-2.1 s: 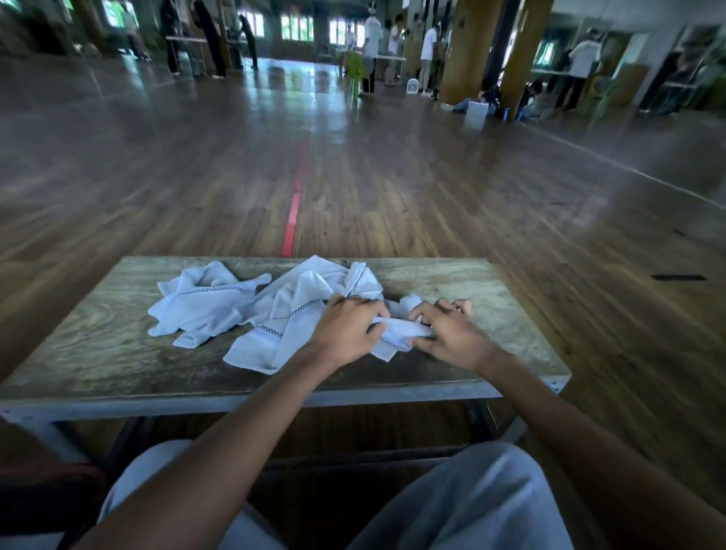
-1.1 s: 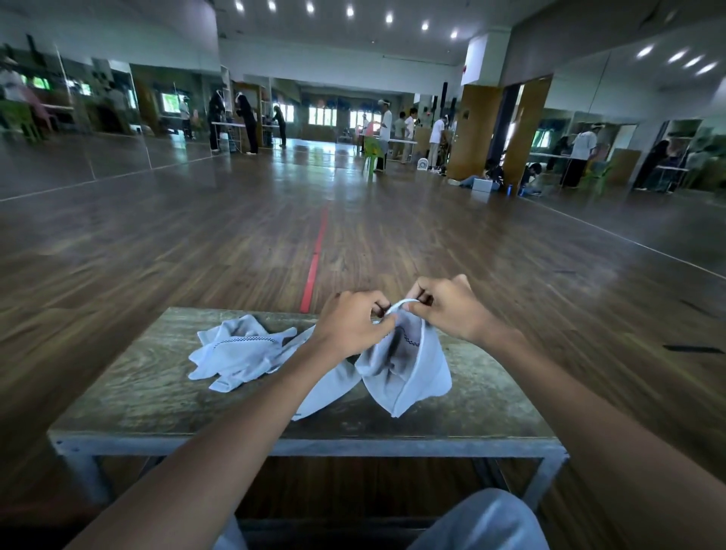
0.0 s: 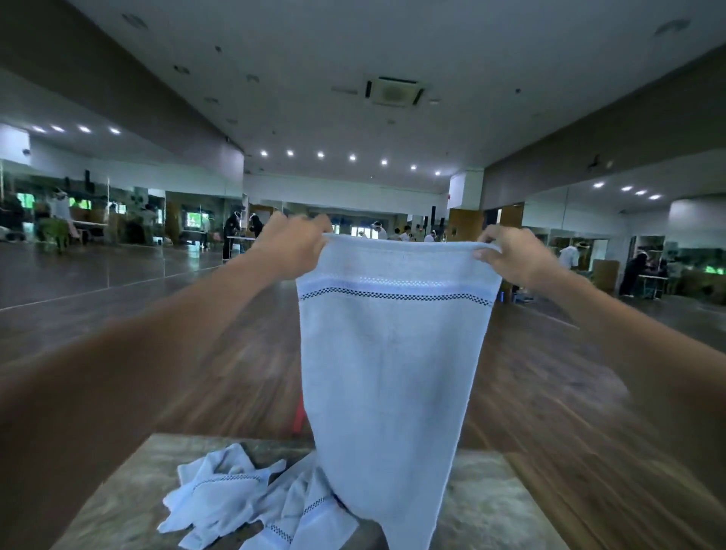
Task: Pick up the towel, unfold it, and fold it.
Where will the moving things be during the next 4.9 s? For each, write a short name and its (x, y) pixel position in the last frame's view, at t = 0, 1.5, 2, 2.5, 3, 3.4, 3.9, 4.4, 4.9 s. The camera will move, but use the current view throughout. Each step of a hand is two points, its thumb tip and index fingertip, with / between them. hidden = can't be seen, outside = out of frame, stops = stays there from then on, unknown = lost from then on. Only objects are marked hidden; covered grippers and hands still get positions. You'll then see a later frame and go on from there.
white towel with checkered stripe: (391, 369) (363, 342) (351, 354) outside outside outside outside outside outside
left hand: (322, 231)/(324, 223) (284, 167)/(287, 171) (264, 236)/(263, 239) (242, 465)/(237, 470) outside (271, 487)/(277, 496) (289, 499)/(291, 507) (286, 488)/(286, 485) (280, 483)/(284, 479)
right hand: (475, 245)/(480, 245) (470, 197)/(466, 195) (470, 254)/(467, 254) (442, 470)/(443, 471) outside (403, 500)/(399, 505) (370, 505)/(366, 501) (335, 497)/(334, 494) (329, 500)/(325, 494)

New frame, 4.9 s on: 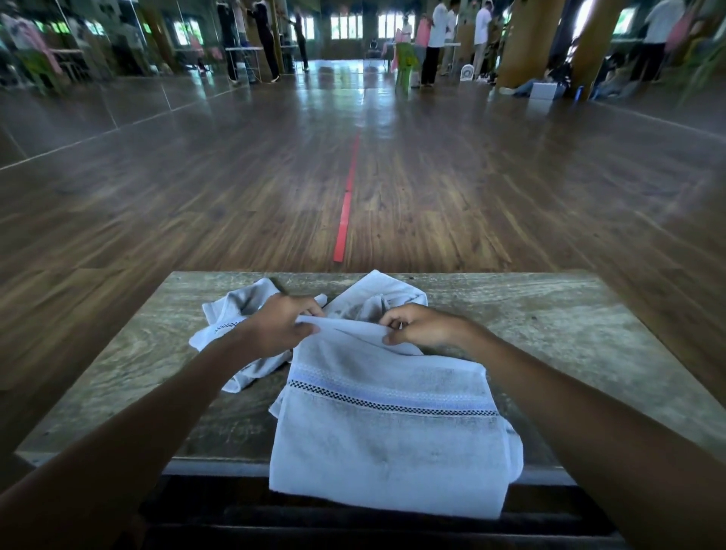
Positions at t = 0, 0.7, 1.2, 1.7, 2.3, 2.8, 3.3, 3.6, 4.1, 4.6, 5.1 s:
white towel with checkered stripe: (392, 420) (382, 420) (383, 418) (379, 417) (371, 424) (385, 425) (387, 425) (387, 414) (405, 274) (421, 253) (424, 279)
left hand: (316, 327)/(320, 321) (311, 328)/(317, 321) (308, 324)/(313, 317) (299, 326)/(302, 321) (299, 336)/(300, 334) (300, 342)/(299, 337) (292, 353)/(292, 349) (281, 324)/(280, 337) (213, 139)/(210, 129) (179, 40)/(198, 57) (165, 40)/(182, 53)
right hand: (382, 341)/(376, 335) (398, 332)/(389, 319) (400, 347)/(411, 344) (453, 352)/(474, 338) (455, 438)/(459, 415) (458, 341)/(454, 342) (454, 350)/(453, 351) (485, 317)/(483, 312) (608, 138)/(599, 145) (667, 54)/(657, 58) (724, 34)/(693, 76)

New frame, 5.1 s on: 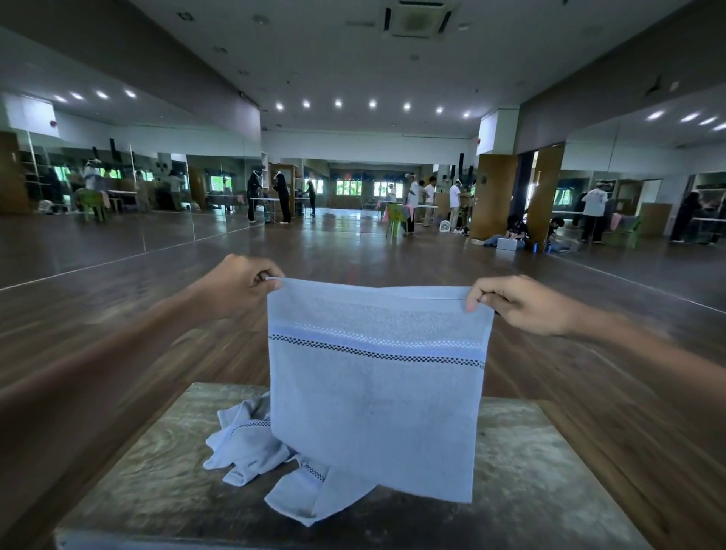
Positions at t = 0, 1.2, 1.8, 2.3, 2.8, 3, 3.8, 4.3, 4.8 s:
white towel with checkered stripe: (378, 383) (385, 385) (389, 406) (391, 428) (387, 520) (390, 514) (388, 505) (391, 485) (401, 416)
left hand: (280, 281)/(283, 282) (287, 289)/(291, 289) (295, 313)/(298, 315) (298, 426)/(298, 427) (307, 478)/(307, 476) (316, 462)/(313, 463) (302, 459)/(307, 448) (292, 438)/(297, 434) (314, 404)/(314, 399)
right hand: (480, 296)/(467, 311) (484, 323)/(494, 320) (473, 325)/(467, 325) (487, 421)/(488, 423) (467, 488)/(465, 487) (460, 475)/(458, 476) (471, 477)/(473, 477) (485, 458)/(489, 460) (490, 415)/(486, 411)

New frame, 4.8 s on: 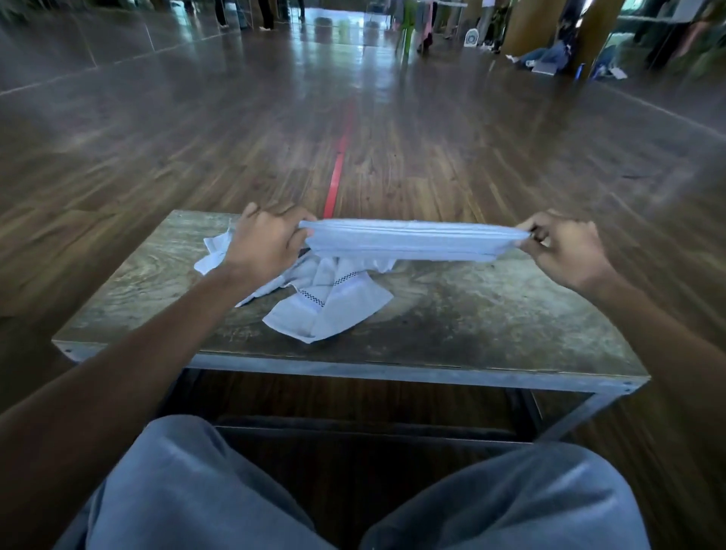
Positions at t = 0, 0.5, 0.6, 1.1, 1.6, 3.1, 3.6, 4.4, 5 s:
white towel with checkered stripe: (411, 240) (412, 320) (413, 321) (408, 323) (408, 323) (379, 308) (411, 318) (410, 328) (432, 338)
left hand: (304, 224)/(304, 219) (328, 347)/(329, 343) (332, 350)/(329, 342) (390, 327)/(374, 298) (361, 327)/(344, 294) (334, 310)/(328, 305) (442, 351)/(439, 341) (411, 325)/(407, 302) (419, 330)/(408, 304)
right hand: (520, 242)/(515, 236) (509, 364)/(503, 357) (508, 361)/(502, 353) (409, 322)/(414, 296) (445, 324)/(455, 298) (378, 237)/(375, 249) (445, 288)/(446, 283) (437, 338)/(431, 318) (443, 344)/(451, 320)

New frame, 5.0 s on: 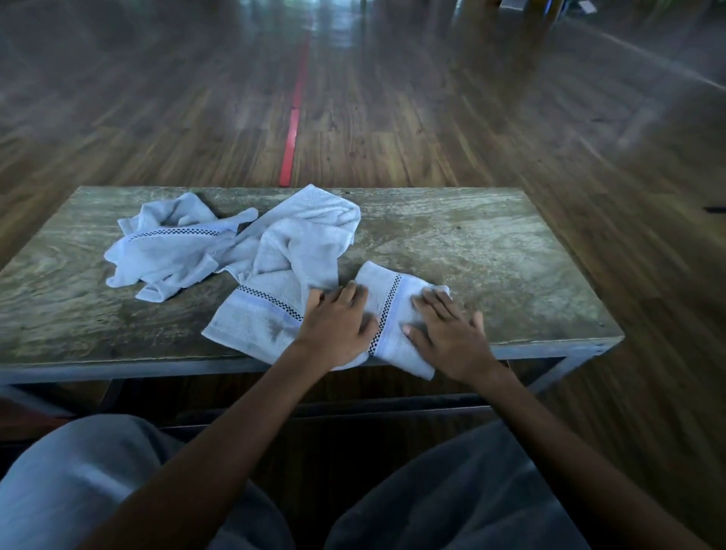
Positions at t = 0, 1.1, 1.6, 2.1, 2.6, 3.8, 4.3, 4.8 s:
white towel with checkered stripe: (391, 318) (404, 280) (408, 281) (409, 283) (407, 263) stops
left hand: (376, 312)/(364, 281) (387, 294)/(377, 260) (385, 286)/(371, 255) (377, 307)/(363, 310) (373, 268)/(360, 286) (382, 291)/(365, 304) (379, 279)/(363, 271) (413, 270)/(403, 244)
right hand: (404, 324)/(414, 295) (416, 272)/(422, 249) (433, 274)/(440, 253) (441, 306)/(458, 321) (440, 275)/(459, 287) (381, 259)/(380, 240) (394, 248)/(392, 230) (448, 280)/(448, 289)

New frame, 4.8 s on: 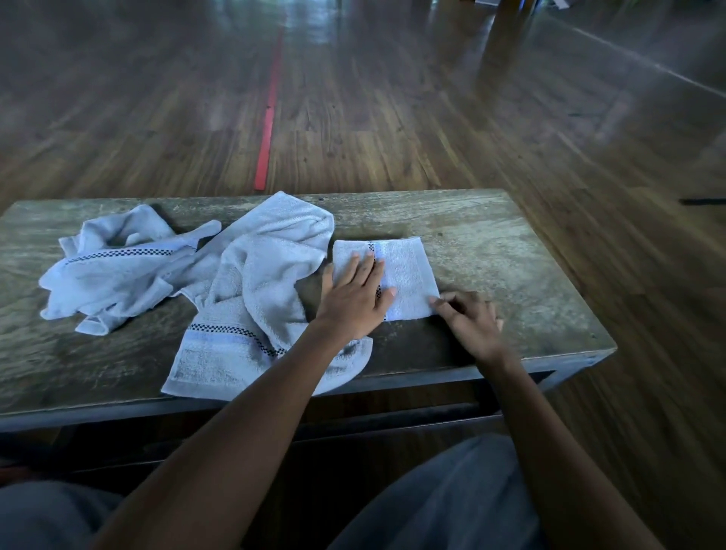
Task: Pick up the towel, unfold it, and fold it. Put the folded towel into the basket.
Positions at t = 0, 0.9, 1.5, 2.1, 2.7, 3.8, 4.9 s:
white towel with checkered stripe: (385, 278) (390, 306) (388, 311) (309, 292) outside outside outside
left hand: (391, 286)/(380, 257) (387, 313)/(369, 278) (357, 303)/(327, 270) (243, 292)/(223, 242) unknown
right hand: (429, 297)/(429, 305) (419, 283)/(439, 298) (412, 295)/(429, 303) (374, 248)/(347, 223) outside outside outside

